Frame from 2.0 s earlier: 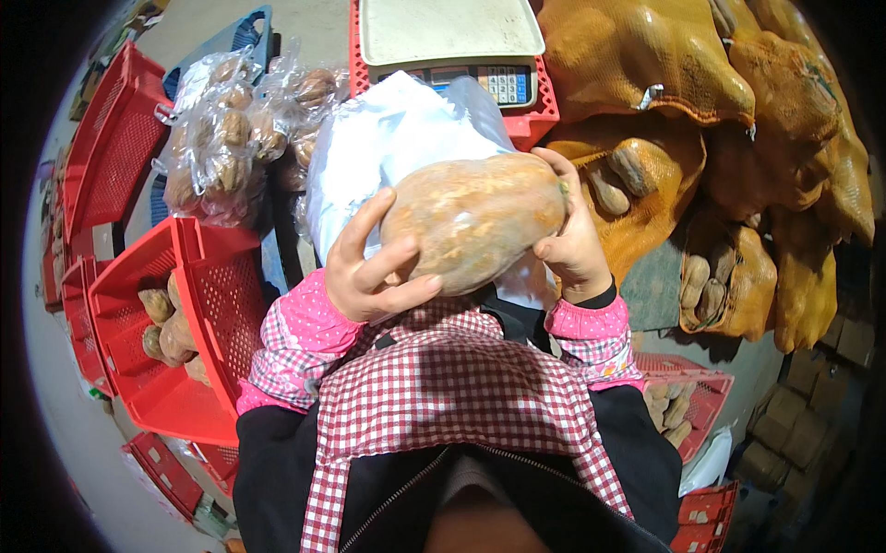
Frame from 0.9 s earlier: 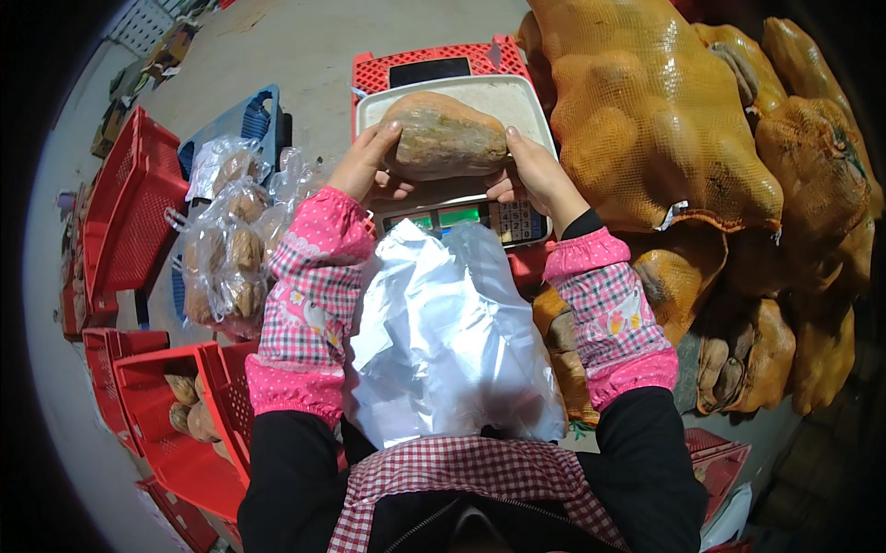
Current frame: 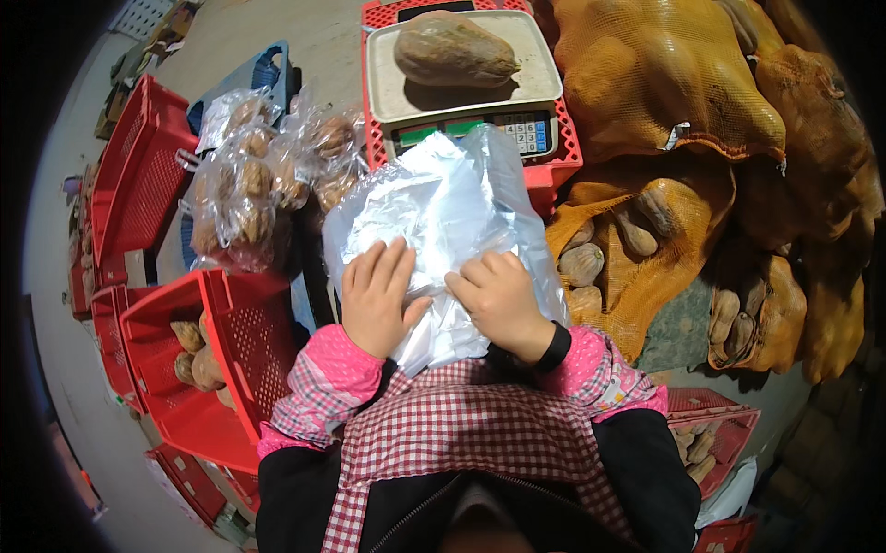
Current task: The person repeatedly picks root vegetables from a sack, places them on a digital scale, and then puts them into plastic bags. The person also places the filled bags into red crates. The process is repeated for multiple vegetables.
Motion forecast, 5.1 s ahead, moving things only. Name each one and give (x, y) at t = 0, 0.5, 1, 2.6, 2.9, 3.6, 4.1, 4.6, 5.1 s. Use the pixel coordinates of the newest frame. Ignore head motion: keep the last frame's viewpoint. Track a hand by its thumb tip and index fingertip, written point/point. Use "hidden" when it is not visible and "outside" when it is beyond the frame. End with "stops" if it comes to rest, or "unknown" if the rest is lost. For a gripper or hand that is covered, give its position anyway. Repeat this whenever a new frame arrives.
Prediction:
clear plastic bag: (436, 235) (389, 297) (420, 289) (722, 275) (650, 269) (444, 172) (410, 134) (439, 62) (454, 47)
left hand: (414, 293)/(409, 255) (297, 327)/(296, 330) (391, 326)/(390, 316) (457, 384)/(469, 339) (453, 333)/(455, 293) (348, 154)/(359, 170) (290, 135)/(293, 123) (344, 72)/(368, 57) (378, 3)/(410, 8)
right hand: (465, 294)/(454, 279) (465, 349)/(457, 293) (467, 344)/(485, 278) (759, 300)/(745, 286) (629, 262)/(628, 254) (601, 189)/(614, 173) (569, 158)/(557, 129) (583, 121)/(566, 108) outside/(517, 9)

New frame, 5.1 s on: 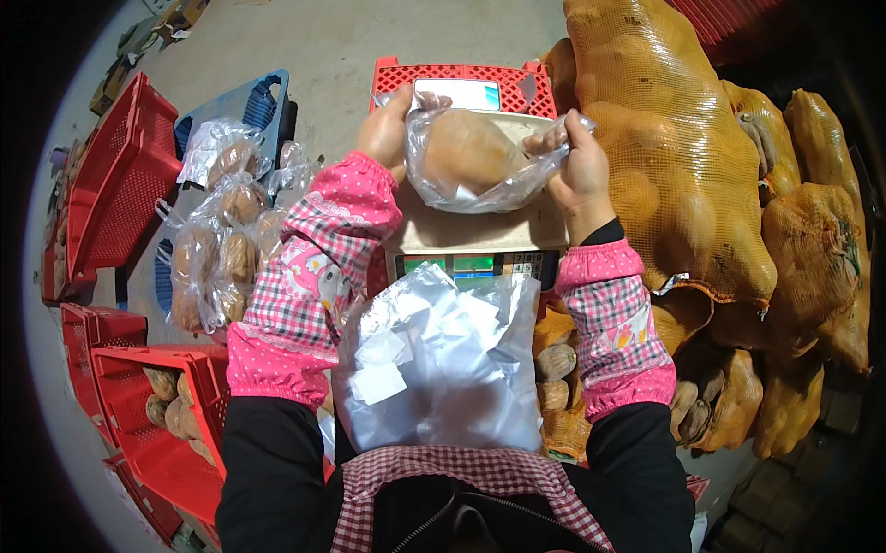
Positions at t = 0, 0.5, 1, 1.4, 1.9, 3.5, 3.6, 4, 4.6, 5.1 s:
tan-green mottled squash: (468, 152) (477, 203) (472, 163) (475, 183) (476, 162) (186, 205) (181, 207) hidden hidden hidden
clear plastic bag: (478, 163) (495, 190) (493, 173) (483, 181) (493, 164) (185, 204) (182, 204) hidden hidden hidden
left hand: (403, 86)/(436, 97) (467, 75)/(509, 88) (464, 216)/(480, 200) (408, 168)/(446, 165) (474, 204)/(479, 196) (167, 216)/(165, 212) (173, 213)/(171, 211) (151, 168)/(151, 166) (347, 361)/(371, 352) (404, 342)/(404, 332)
right hand: (572, 117)/(556, 130) (662, 128)/(612, 140) (568, 131)/(552, 112) (603, 112)/(592, 79) (603, 92)/(593, 79) (596, 382)/(595, 377) (585, 400)/(587, 395) (546, 423)/(547, 424) (515, 418)/(526, 417) (528, 381)/(529, 385)

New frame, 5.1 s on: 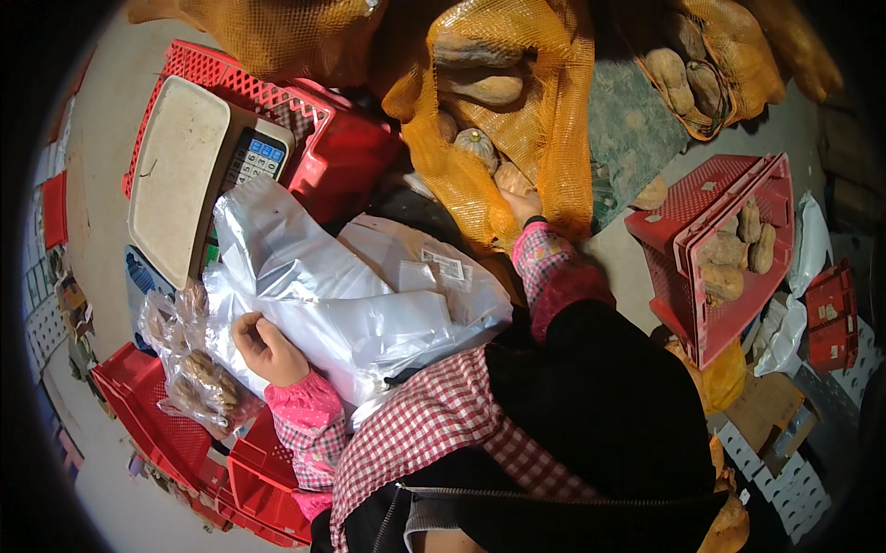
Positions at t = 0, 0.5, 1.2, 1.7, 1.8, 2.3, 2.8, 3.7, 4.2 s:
long yellow-orange ribbed squash: (514, 180) (513, 187) (322, 302) (191, 522) (172, 507) (120, 435) (125, 496) (548, 454) (748, 285)
left hand: (258, 321)/(254, 313) (268, 315)/(267, 307) (286, 313)/(278, 268) (284, 349)/(199, 366) (261, 366)/(175, 345) (195, 335)/(176, 298) (206, 386)/(167, 320) (313, 388)/(282, 263) (289, 322)/(289, 284)
right hand: (498, 188)/(511, 188) (500, 189)/(491, 191) (491, 194)/(439, 117) (254, 342)/(219, 182) (235, 353)/(189, 191) (205, 287)/(168, 185) (253, 335)/(156, 224) (516, 301)/(458, 232) (721, 259)/(730, 256)

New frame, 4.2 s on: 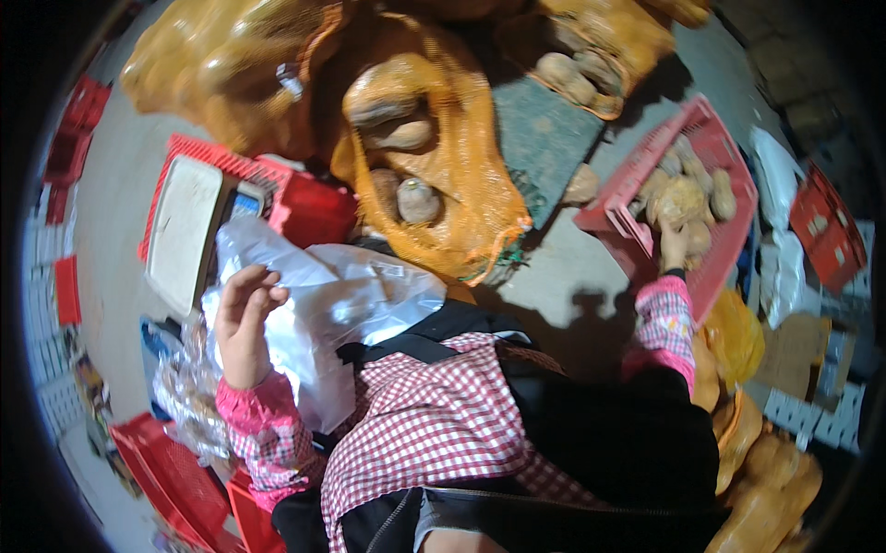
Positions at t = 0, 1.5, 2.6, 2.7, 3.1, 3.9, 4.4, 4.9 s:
long yellow-orange ribbed squash: (678, 202) (536, 163) hidden hidden hidden hidden hidden hidden
green-and-orange striped squash: (383, 108) (401, 116) (166, 253) (169, 250) (163, 261) stops
clear plastic bag: hidden hidden hidden hidden hidden (281, 338) (273, 361) (215, 337)
left hand: (257, 294)/(259, 270) (313, 281)/(309, 274) (181, 276)/(158, 276) (181, 273)/(160, 274) (164, 326)/(158, 328) (317, 366)/(305, 363) (267, 394)/(278, 387) (231, 369)/(244, 369)
right hand: (666, 209)/(678, 206) (429, 100)/(430, 95) (204, 241)/(174, 197) (205, 238)/(176, 196) (217, 225)/(197, 193) (343, 339)/(330, 342) (345, 333)/(285, 306) (276, 346)/(239, 298)

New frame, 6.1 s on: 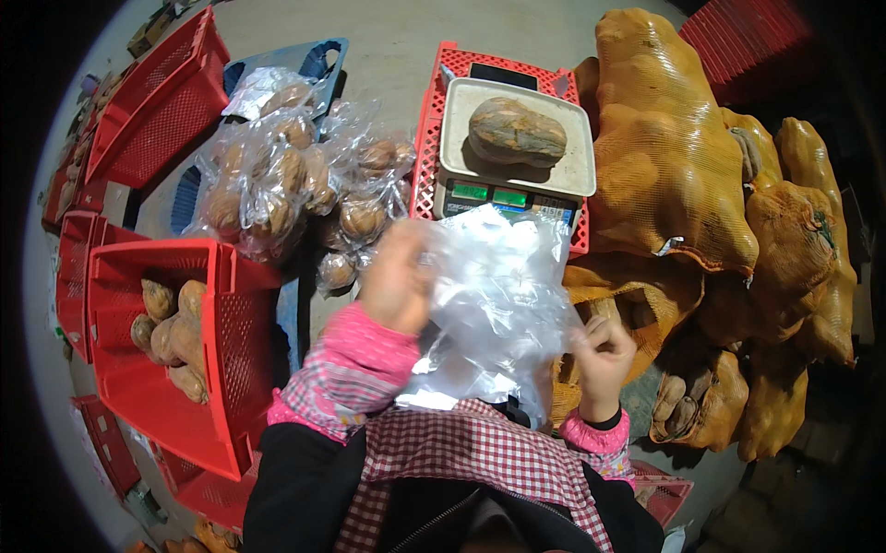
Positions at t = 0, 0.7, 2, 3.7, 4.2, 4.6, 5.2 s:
green-and-orange striped squash: (516, 134) (516, 134) (497, 241) (471, 307) (471, 334) (472, 354) (472, 382)
clear plastic bag: (496, 311) (488, 260) (507, 213) (467, 315) (522, 463) (538, 430) (481, 370)
left hand: (417, 229)/(429, 235) (378, 194)/(390, 187) (412, 208)/(441, 175) (386, 267)/(411, 255) (458, 540)/(440, 517) (584, 387)/(591, 386) (451, 408)/(446, 403)
right hand: (569, 335)/(589, 348) (603, 240)/(589, 248) (614, 228)/(579, 226) (583, 282)/(574, 279) (643, 461)/(621, 450) (607, 443)/(575, 425) (621, 293)/(617, 269)

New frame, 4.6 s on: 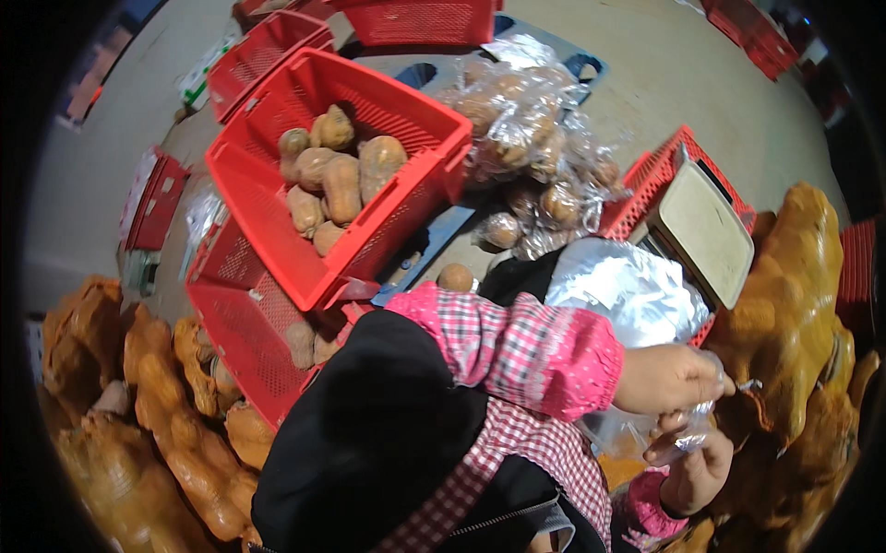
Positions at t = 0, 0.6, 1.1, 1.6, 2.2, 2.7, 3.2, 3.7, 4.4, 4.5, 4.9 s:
green-and-orange striped squash: (611, 351) (595, 373) (590, 366) (585, 357) (545, 103) (445, 89) hidden hidden hidden hidden hidden
clear plastic bag: (651, 422) (608, 367) (638, 395) (601, 360) (546, 96) (450, 86) hidden hidden hidden hidden hidden
small orange-grey squash: hidden hidden hidden hidden hidden hidden (606, 412) (600, 409) (704, 379) (714, 337) (712, 255)
left hand: (712, 393)/(702, 407) (581, 376)/(578, 371) (653, 373)/(674, 356) (568, 376)/(585, 357) (538, 58)/(534, 65) (447, 59)/(446, 53) (438, 13)/(435, 10) (574, 70)/(575, 64) (689, 377)/(710, 329) (699, 355)/(716, 300) (647, 265)/(655, 243)
right hand: (697, 451)/(672, 435) (720, 380)/(728, 360) (638, 402)/(684, 354) (689, 354)/(707, 335) (682, 398)/(688, 389) (632, 441)/(630, 439) (615, 436)/(610, 450) (601, 398)/(597, 420) (703, 410)/(713, 369) (729, 365)/(726, 331) (738, 241)/(721, 236)

